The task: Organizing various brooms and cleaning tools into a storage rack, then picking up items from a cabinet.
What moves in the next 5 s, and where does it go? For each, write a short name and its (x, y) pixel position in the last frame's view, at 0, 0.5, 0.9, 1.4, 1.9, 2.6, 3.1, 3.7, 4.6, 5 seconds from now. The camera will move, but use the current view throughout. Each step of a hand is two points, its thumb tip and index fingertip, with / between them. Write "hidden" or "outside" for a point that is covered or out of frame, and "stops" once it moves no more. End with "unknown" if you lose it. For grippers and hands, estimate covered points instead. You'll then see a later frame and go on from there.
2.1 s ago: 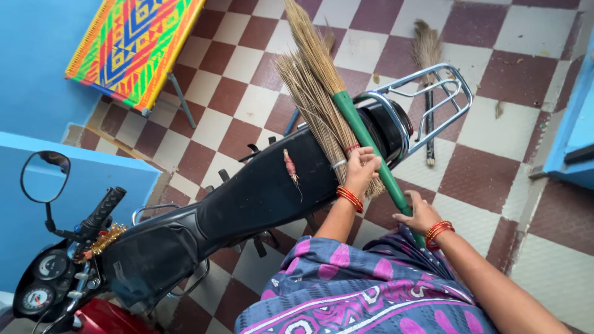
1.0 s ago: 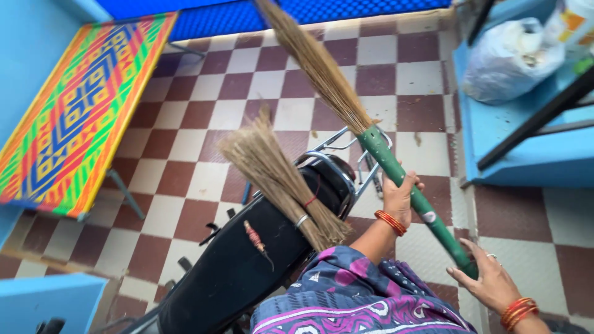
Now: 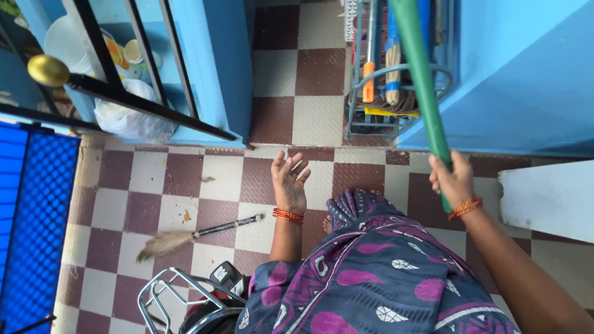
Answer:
green-handled grass broom: (407, 19) (464, 4) (454, 5) (456, 6) (456, 34) outside (466, 14) outside outside outside
left hand: (288, 161)/(283, 151) (290, 166)/(284, 159) (271, 189)/(269, 183) (273, 186)/(272, 182) (289, 161)/(288, 157) (417, 75)/(411, 59) (439, 69)/(417, 69) (438, 74)/(417, 74) (434, 70)/(413, 73) (435, 70)/(414, 74)
right hand: (431, 158)/(434, 161) (448, 65)/(455, 69) (439, 49)/(467, 24) (437, 55)/(441, 44) (456, 115)/(457, 113) (469, 83)/(460, 89) (474, 81)/(461, 86) (460, 95)/(455, 101) (476, 53)/(462, 59) (484, 58)/(467, 61)

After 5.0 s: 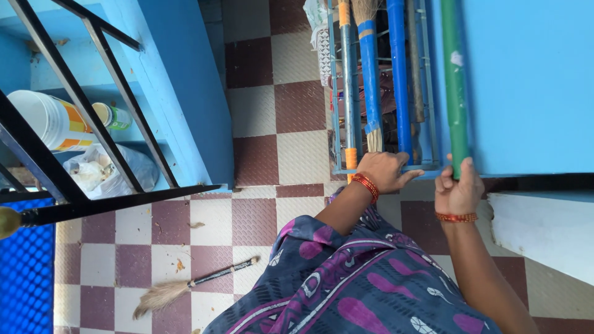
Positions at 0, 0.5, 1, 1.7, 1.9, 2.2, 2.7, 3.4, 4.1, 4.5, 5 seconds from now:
green-handled grass broom: (452, 28) (435, 30) (427, 30) (433, 36) (432, 33) (439, 21) stops
left hand: (422, 174)/(400, 168) (423, 174)/(402, 168) (423, 175)/(400, 170) (422, 173)/(400, 168) (416, 166)/(404, 147) (366, 221)/(357, 209) outside outside outside outside (309, 306)/(262, 292)
right hand: (472, 157)/(454, 156) (451, 148)/(462, 132) (429, 143)/(445, 127) (436, 139)/(434, 120) (432, 142)/(431, 133) (409, 158)/(410, 146) (281, 291)/(275, 293) outside outside (299, 297)/(285, 302) (377, 241)/(343, 251)

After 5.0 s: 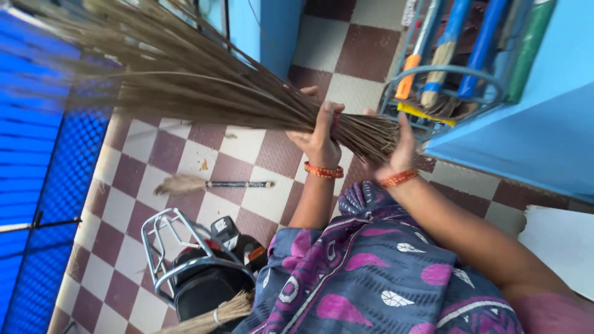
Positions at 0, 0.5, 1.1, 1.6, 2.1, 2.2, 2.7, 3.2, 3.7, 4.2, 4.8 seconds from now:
thick stick broom with red tie: (227, 97) (299, 10) outside outside outside outside outside outside outside outside outside
blue-handled broom with grey bristles: (492, 23) (492, 23) outside outside outside outside outside outside outside outside outside
grass broom with banded blue handle: (459, 19) (459, 19) (459, 19) (459, 19) (459, 19) (459, 19) (459, 19) outside outside outside outside
left hand: (327, 105)/(290, 83) (368, 67)/(334, 44) outside outside outside outside outside outside outside outside (467, 3)/outside
right hand: (405, 112)/(368, 114) (423, 89)/(401, 86) (464, 46)/(483, 37) (486, 38)/(500, 36) (489, 47)/(514, 48) (491, 42)/(516, 44) (469, 32)/(483, 29) (463, 29)/(485, 25) (468, 33)/(496, 26) (470, 29)/(499, 25) (471, 30)/(498, 20)

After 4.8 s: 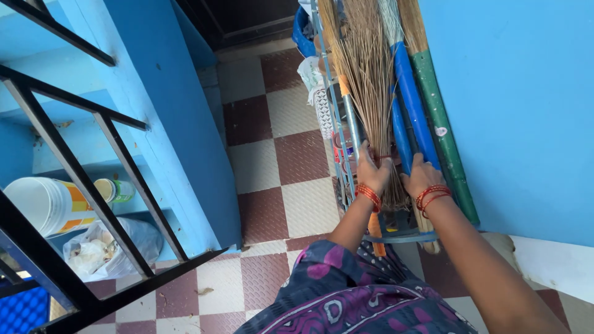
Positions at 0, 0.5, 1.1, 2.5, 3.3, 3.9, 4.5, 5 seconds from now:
thick stick broom with red tie: (373, 107) (362, 109) (367, 115) hidden hidden hidden (369, 119) (369, 119)
thin stick broom with white band: hidden hidden hidden outside outside outside outside (429, 151)
grass broom with banded blue handle: (395, 104) (396, 116) stops
left hand: (388, 158)/(363, 142) (362, 156)/(381, 152) (344, 164)/(354, 155) outside outside outside outside (394, 262)/(372, 232)
right hand: (403, 175)/(419, 161) (373, 155)/(376, 139) (375, 154)/(383, 138) outside outside outside outside (416, 206)/(424, 182)

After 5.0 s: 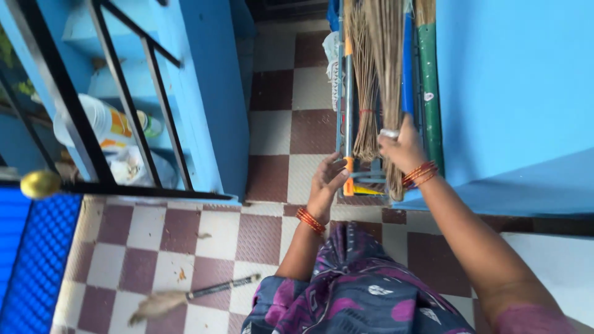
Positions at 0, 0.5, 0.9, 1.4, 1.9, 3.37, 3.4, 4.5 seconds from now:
thin stick broom with white band: (390, 79) (386, 74) (389, 81) (391, 85) (379, 107) stops
left hand: (346, 172)/(337, 153) (349, 127)/(346, 115) (362, 122)/(354, 106) (354, 122)/(349, 110) (341, 119)/(339, 112) outside outside outside
right hand: (377, 136)/(390, 119) (372, 122)/(393, 99) (374, 126)/(383, 103) (371, 129)/(384, 108) (396, 120)/(403, 110) (261, 254)/(262, 258) (261, 254)/(262, 258) outside

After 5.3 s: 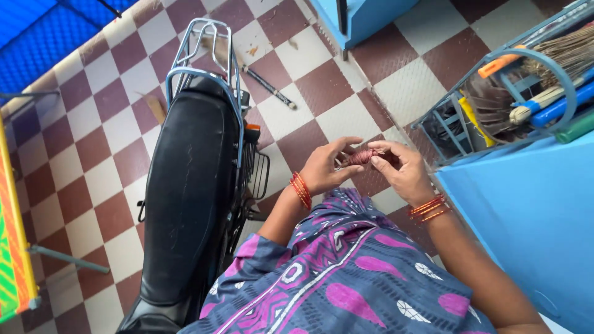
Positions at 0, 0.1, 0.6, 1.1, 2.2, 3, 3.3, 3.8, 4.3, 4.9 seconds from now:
small spool of red twine: (361, 157) (363, 150) (300, 51) (201, 5) (183, 11) (185, 16) (182, 13) (181, 25) (186, 30) hidden
left hand: (361, 171)/(359, 139) (370, 163)/(371, 132) (309, 61)/(309, 49) (211, 14)/(208, 8) (197, 18)/(191, 25) (194, 25)/(193, 36) (193, 26)/(191, 32) (188, 39)/(196, 43) (197, 44)/(202, 45) (151, 53)/(155, 53)
right hand: (373, 158)/(371, 146) (376, 154)/(374, 141) (366, 78)/(362, 74) (326, 7)/(322, 9) outside outside outside outside/(70, 1) (36, 87)/(40, 89) (47, 155)/(51, 156)

